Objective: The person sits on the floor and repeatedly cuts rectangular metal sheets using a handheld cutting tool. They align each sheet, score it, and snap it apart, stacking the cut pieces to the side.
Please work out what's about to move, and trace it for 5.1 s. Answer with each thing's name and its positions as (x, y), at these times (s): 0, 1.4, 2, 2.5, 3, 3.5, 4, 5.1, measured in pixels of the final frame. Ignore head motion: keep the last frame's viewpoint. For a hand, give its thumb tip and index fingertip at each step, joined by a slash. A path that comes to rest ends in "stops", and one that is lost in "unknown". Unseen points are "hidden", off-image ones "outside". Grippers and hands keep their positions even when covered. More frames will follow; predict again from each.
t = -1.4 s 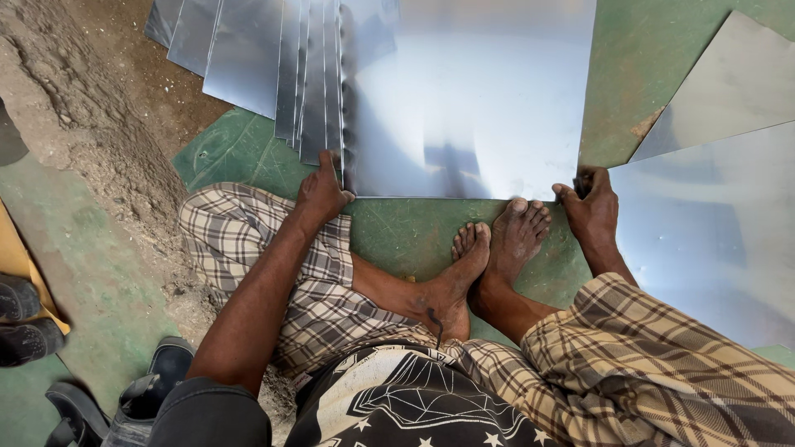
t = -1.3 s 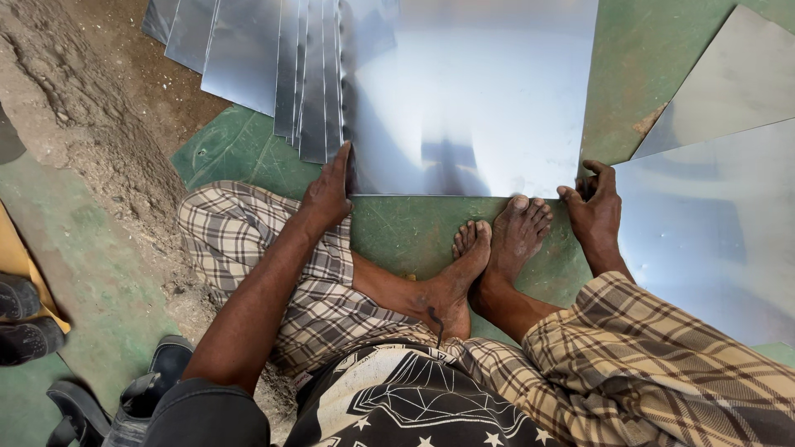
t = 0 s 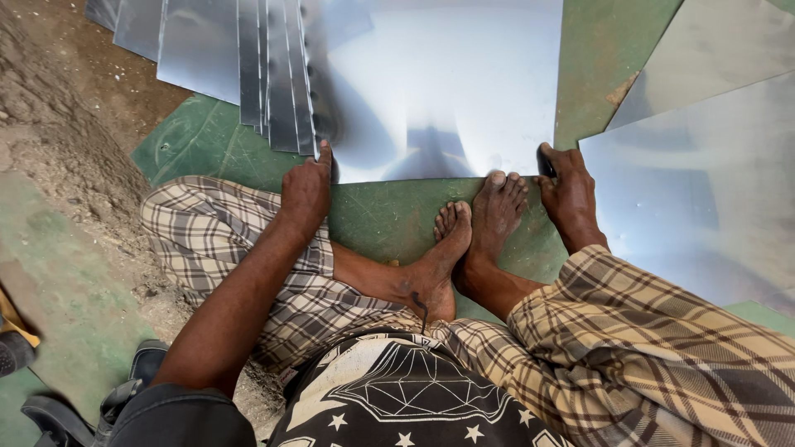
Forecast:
left hand: (312, 180)/(322, 142) (311, 180)/(321, 139) (315, 188)/(325, 134) (317, 192)/(327, 140) (313, 189)/(330, 150) (317, 190)/(330, 153) (353, 36)/outside (367, 68)/outside
right hand: (542, 181)/(546, 145) (540, 182)/(549, 148) (543, 184)/(548, 151) (542, 184)/(550, 152) (543, 187)/(552, 155) (547, 196)/(551, 159) (678, 179)/(689, 165) outside

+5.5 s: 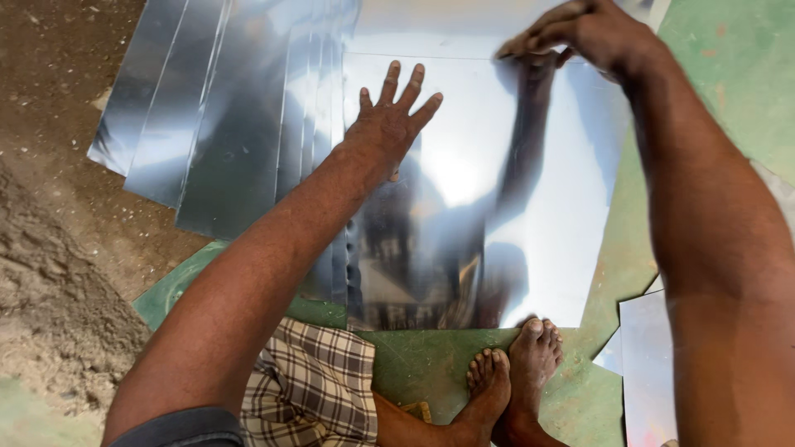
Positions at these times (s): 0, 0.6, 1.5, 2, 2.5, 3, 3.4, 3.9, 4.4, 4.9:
square metal template sheet with a crimped edge: (478, 192) (463, 194) (442, 190) (444, 175) (438, 162) (442, 171) (517, 193) (734, 332) (675, 324) (724, 341)
thin dark scribing tool: (504, 55) (707, 71) (740, 113) (594, 300) hidden hidden hidden hidden hidden hidden
long shiny metal sheet: (478, 31) (478, 31) (478, 31) (478, 31) (489, 28) (495, 20) (596, 33) outside outside (762, 368)
left hand: (385, 177)/(440, 96) (425, 160)/(424, 93) (579, 153)/(598, 107) (387, 286)/(379, 242) (342, 270)/(303, 250) (311, 261)/(309, 264) (348, 270)/(344, 274) (561, 229)/(556, 219) (579, 278)/(577, 266) (622, 340)/(618, 320)
right hand: (544, 42)/(533, 42) (730, 51)/(710, 57) (748, 114)/(743, 117) (584, 308)/(580, 294) (540, 254)/(552, 265) (559, 221)/(547, 214) (631, 279)/(634, 243) (725, 435)/(733, 425) (643, 408)/(632, 416) (642, 413)/(640, 433)

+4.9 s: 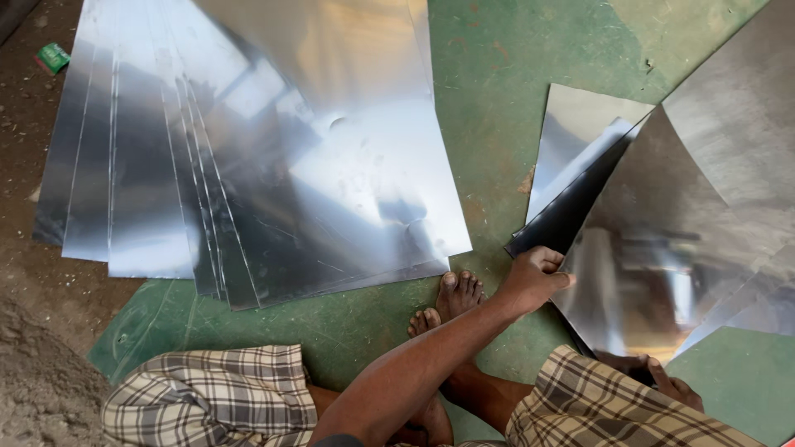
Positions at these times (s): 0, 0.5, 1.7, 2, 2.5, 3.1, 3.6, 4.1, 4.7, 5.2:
square metal template sheet with a crimped edge: (671, 248) (535, 171) (351, 147) (369, 153) (378, 173) (377, 170) (370, 176) (372, 180) stops
thin dark scribing tool: hidden (639, 305) (481, 204) hidden hidden hidden hidden hidden hidden hidden
left hand: (569, 276)/(563, 261) (409, 257)/(413, 231) (277, 266)/(257, 266) (293, 272)/(285, 273) (300, 290)/(273, 287) (293, 287)/(274, 279) (270, 309)/(287, 259) (275, 312)/(289, 263) (279, 319)/(288, 267) (277, 324)/(289, 274)
right hand: (650, 356)/(662, 379) (622, 265)/(627, 259) (469, 209)/(483, 210) (485, 219)/(505, 224) (491, 258)/(497, 228) (492, 261)/(495, 217) (492, 268)/(481, 234) (496, 270)/(489, 239) (496, 274)/(492, 242) (503, 281)/(492, 249)

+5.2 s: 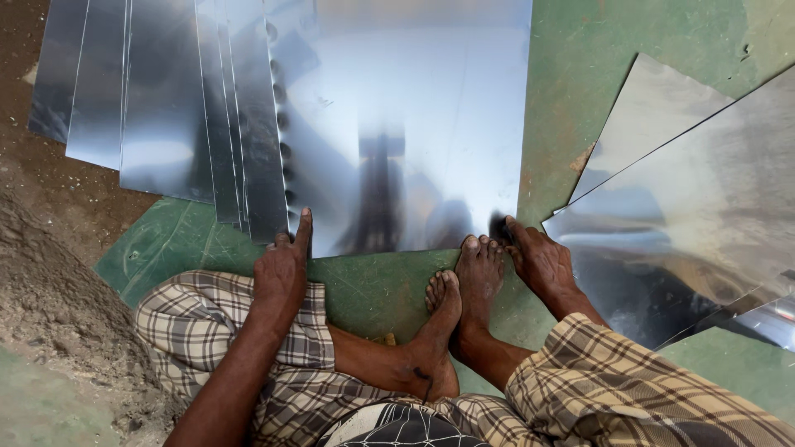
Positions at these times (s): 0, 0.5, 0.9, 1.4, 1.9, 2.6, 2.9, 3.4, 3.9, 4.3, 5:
square metal template sheet with a crimped edge: (404, 130) (414, 131) (422, 134) (421, 139) (418, 134) (392, 142) (387, 143) (388, 138) (382, 109) (382, 107) (384, 114)
thin dark scribing tool: hidden hidden outside outside (456, 1) outside (485, 5) (498, 82) (509, 145) (517, 189) (522, 137)
left hand: (284, 258)/(302, 210) (331, 124)/(349, 38) (335, 135)/(370, 39) (336, 122)/(376, 44) (333, 134)/(372, 38) (509, 108)/(527, 62) (528, 90)/(521, 44) (489, 107)/(489, 62) (311, 236)/(273, 205) (284, 207)/(269, 203) (266, 207)/(261, 205)
right hand: (513, 252)/(510, 220) (603, 116)/(621, 119) outside outside outside outside outside (611, 154)/(633, 170) (502, 214)/(505, 207) (494, 194)/(513, 202) (496, 136)/(498, 131)

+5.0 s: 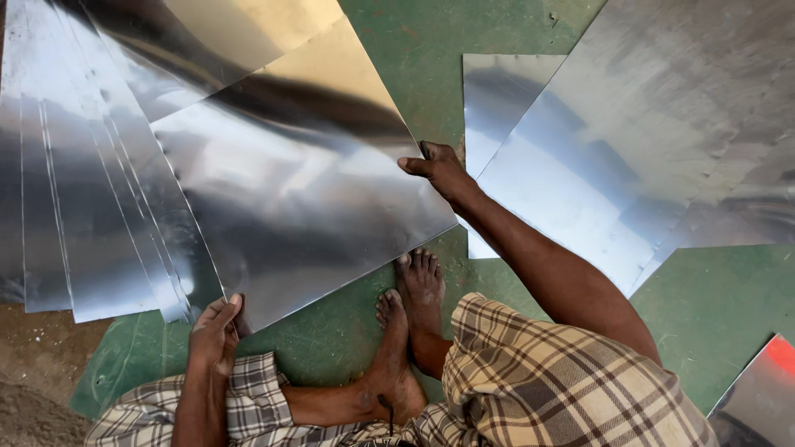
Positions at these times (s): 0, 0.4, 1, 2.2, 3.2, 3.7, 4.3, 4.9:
square metal template sheet with a crimped edge: (304, 180) (496, 135) (590, 204) (470, 133) (283, 169) (280, 173) (275, 178) (336, 173)
thin dark scribing tool: (425, 151) (534, 235) (659, 330) (537, 176) (437, 214) (429, 224) (421, 211) (476, 210)
long shiny metal sheet: (224, 43) (435, 68) (661, 95) (577, 186) stops
long shiny metal sheet: hidden (228, 131) (228, 131) (228, 131) (228, 131) (369, 269) (370, 256) hidden
left hand: (236, 300)/(233, 299) (343, 215)/(348, 213) (483, 209)/(481, 196) (381, 209)/(387, 200) (228, 287)/(195, 268) (227, 288)/(193, 275) (205, 290)/(185, 290) (275, 281)/(268, 287)
right hand: (400, 160)/(406, 155) (620, 188)/(623, 184) (650, 289)/(645, 303) (544, 184)/(545, 169) (420, 222)/(425, 222) (416, 225)/(420, 230) (394, 201)/(409, 209) (458, 216)/(478, 225)

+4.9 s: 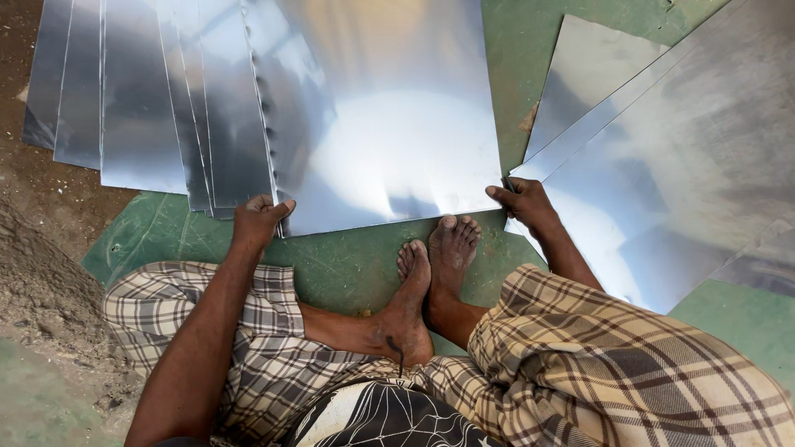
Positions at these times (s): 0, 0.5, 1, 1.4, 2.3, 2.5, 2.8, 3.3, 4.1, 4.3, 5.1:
square metal template sheet with a crimped edge: (379, 112) (384, 114) (385, 113) (384, 120) (388, 123) (388, 125) (387, 123) (386, 126) (397, 133) stops
thin dark scribing tool: (509, 187) (506, 200) hidden hidden hidden hidden hidden hidden outside outside (381, 8)
left hand: (292, 203)/(283, 207) (291, 215)/(271, 214) (289, 236)/(267, 189) (278, 239)/(290, 193) (280, 241)/(290, 200) (280, 245)/(290, 206) (281, 255)/(288, 210) (298, 228)/(294, 228) (328, 136)/(353, 44) stops
right hand: (489, 189)/(506, 203) (486, 211)/(504, 196) (490, 223)/(503, 185) (494, 222)/(490, 192) (493, 222)/(492, 194) (493, 223)/(492, 195) (495, 225)/(492, 197) (511, 233)/(509, 211) outside outside outside

